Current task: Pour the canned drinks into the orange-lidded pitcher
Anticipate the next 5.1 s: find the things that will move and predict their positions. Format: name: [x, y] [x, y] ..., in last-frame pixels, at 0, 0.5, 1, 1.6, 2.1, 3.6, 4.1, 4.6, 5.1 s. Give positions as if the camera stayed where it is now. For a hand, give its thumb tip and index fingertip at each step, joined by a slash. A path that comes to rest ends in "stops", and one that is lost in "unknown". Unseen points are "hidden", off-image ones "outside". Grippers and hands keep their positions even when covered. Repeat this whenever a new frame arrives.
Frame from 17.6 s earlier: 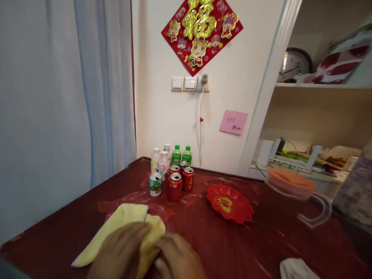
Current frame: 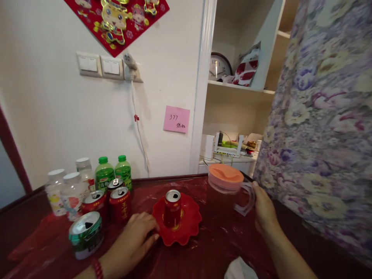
clear pitcher with orange lid: [223, 195] [222, 194] [222, 193] [220, 193] [214, 187] hidden hidden hidden [194, 203]
left hand: [158, 234]/[160, 237] [160, 226]/[156, 231] [172, 220]/[170, 195] [171, 216]/[168, 195] [172, 217]/[169, 198] [173, 215]/[169, 195] [173, 216]/[170, 197] stops
right hand: [253, 182]/[248, 184] [253, 188]/[243, 193] [256, 185]/[251, 203] [250, 182]/[252, 197] [246, 168]/[249, 185] unknown

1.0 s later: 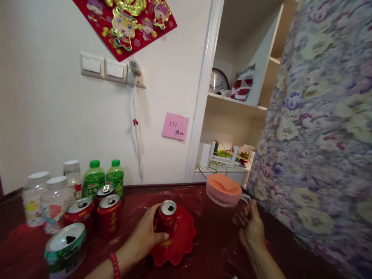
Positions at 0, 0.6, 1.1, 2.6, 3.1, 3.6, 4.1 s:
clear pitcher with orange lid: [221, 206] [219, 206] [214, 199] hidden hidden hidden [193, 216]
right hand: [253, 199]/[248, 216] [247, 195]/[249, 211] [243, 180]/[246, 198] unknown

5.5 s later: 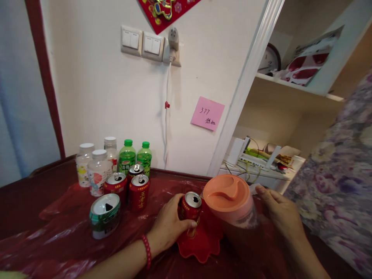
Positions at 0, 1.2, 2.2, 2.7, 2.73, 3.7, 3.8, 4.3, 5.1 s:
right hand: [256, 186]/[264, 204] [253, 186]/[263, 205] [253, 186]/[258, 202] [252, 186]/[259, 203] [252, 186]/[259, 203] [251, 187]/[258, 203] [251, 187]/[258, 203] [251, 186]/[255, 201] [251, 186]/[253, 199]

